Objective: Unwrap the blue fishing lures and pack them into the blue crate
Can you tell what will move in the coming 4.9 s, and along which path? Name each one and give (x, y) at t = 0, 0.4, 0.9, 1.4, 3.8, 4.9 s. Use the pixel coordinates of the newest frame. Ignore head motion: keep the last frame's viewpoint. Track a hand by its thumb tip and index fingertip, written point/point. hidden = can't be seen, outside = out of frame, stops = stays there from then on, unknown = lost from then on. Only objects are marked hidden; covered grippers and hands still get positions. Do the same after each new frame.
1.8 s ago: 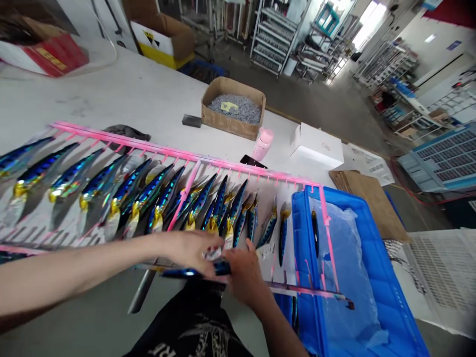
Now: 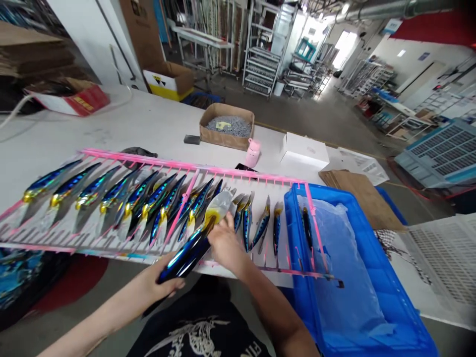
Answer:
blue and yellow fishing lure: (186, 252) (242, 222) (250, 222) (240, 214) hidden hidden
blue and yellow fishing lure: (196, 254) (247, 224) (257, 224) (248, 213) hidden hidden
left hand: (183, 278)/(189, 256) (247, 232)/(246, 228) (259, 220)/(254, 225) (252, 239)/(253, 237) (223, 178)/(222, 171) unknown
right hand: (213, 242)/(204, 240) (252, 212)/(250, 206) (257, 208)/(261, 206) (252, 201)/(258, 198) (205, 209)/(219, 200) (207, 208)/(219, 199)

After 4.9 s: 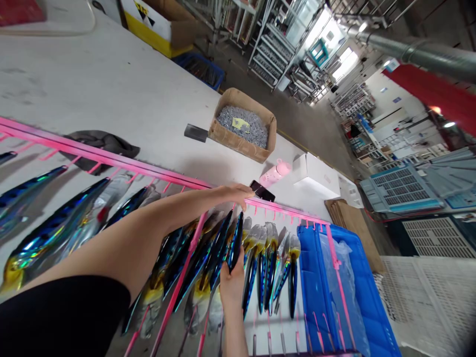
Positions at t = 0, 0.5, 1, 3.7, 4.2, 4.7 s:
blue and yellow fishing lure: (235, 243) (213, 289) outside hidden (217, 275) (283, 271)
blue and yellow fishing lure: (216, 252) (216, 252) (216, 252) hidden (224, 288) (285, 279)
right hand: (228, 263)/(241, 245) (216, 324)/(217, 286) outside (291, 260)/(295, 259) (282, 255)/(284, 253) (290, 266)/(287, 255)

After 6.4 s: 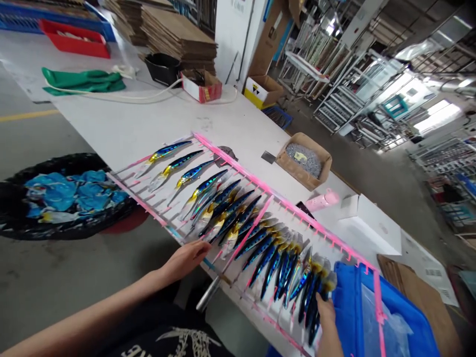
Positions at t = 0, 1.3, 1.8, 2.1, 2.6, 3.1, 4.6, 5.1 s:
blue and yellow fishing lure: (234, 212) (234, 212) (231, 205) (234, 205) (162, 210) (187, 211) (276, 190) (187, 211)
blue and yellow fishing lure: (245, 217) (244, 206) (241, 206) (241, 206) (241, 206) (241, 206) (229, 210) (163, 236)
left hand: (207, 251)/(211, 251) (193, 258)/(203, 260) (186, 247)/(193, 253) (186, 246)/(192, 252) (174, 213)/(181, 220) (170, 209)/(176, 207) (261, 188)/(264, 184) (154, 222)/(165, 215)

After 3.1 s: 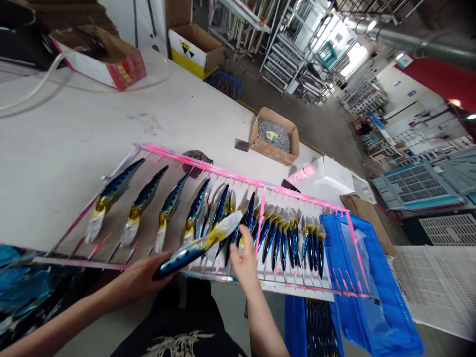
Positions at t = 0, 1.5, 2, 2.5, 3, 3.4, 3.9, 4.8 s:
blue and yellow fishing lure: (195, 249) (268, 184) (202, 253) (39, 227) (50, 183) (29, 181) (36, 198) (36, 198)
blue and yellow fishing lure: (248, 218) (238, 226) (189, 290) (60, 224) (56, 190) (56, 192) (63, 193) (63, 193)
blue and yellow fishing lure: (219, 208) (219, 208) (219, 208) (219, 208) (219, 208) (219, 208) (219, 212) (140, 316)
left hand: (178, 260)/(180, 253) (255, 187)/(255, 182) (176, 290)/(180, 272) (33, 264)/(43, 253) (41, 207)/(26, 203) (33, 200)/(17, 200) (143, 240)/(144, 237) (145, 296)/(162, 282)
right hand: (232, 248)/(236, 230) (240, 247)/(239, 227) (216, 279)/(204, 284) (150, 265)/(131, 253) (196, 273)/(193, 258) (218, 239)/(221, 229) (210, 229)/(218, 217) (178, 287)/(164, 290)

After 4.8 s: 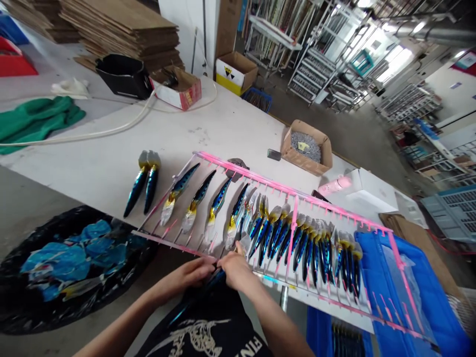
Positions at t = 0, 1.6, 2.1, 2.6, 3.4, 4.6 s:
blue and yellow fishing lure: (205, 288) (215, 258) (225, 260) (200, 254) (102, 207) (137, 190)
blue and yellow fishing lure: (237, 208) (237, 208) (236, 205) (237, 206) (120, 203) (150, 187)
left hand: (209, 273)/(217, 265) (197, 274)/(201, 265) (207, 266)/(213, 257) (199, 264)/(203, 257) (97, 223)/(102, 219) (168, 238)/(174, 236)
right hand: (227, 273)/(217, 272) (256, 246)/(254, 239) (226, 219)/(232, 209) (226, 223)/(228, 213) (137, 207)/(120, 197) (208, 208)/(219, 200)

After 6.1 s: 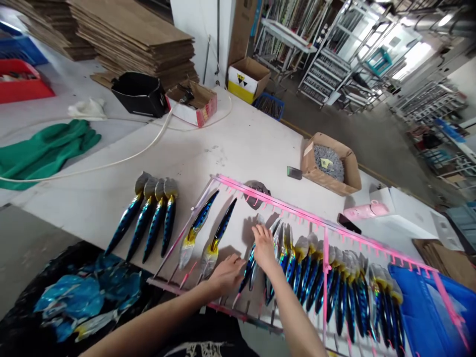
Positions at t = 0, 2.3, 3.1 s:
blue and yellow fishing lure: (201, 219) (196, 213) (139, 308)
left hand: (237, 278)/(245, 264) (175, 287)/(183, 282) (151, 317)/(162, 303)
right hand: (254, 244)/(248, 229) (182, 221)/(194, 207) (158, 294)/(137, 284)

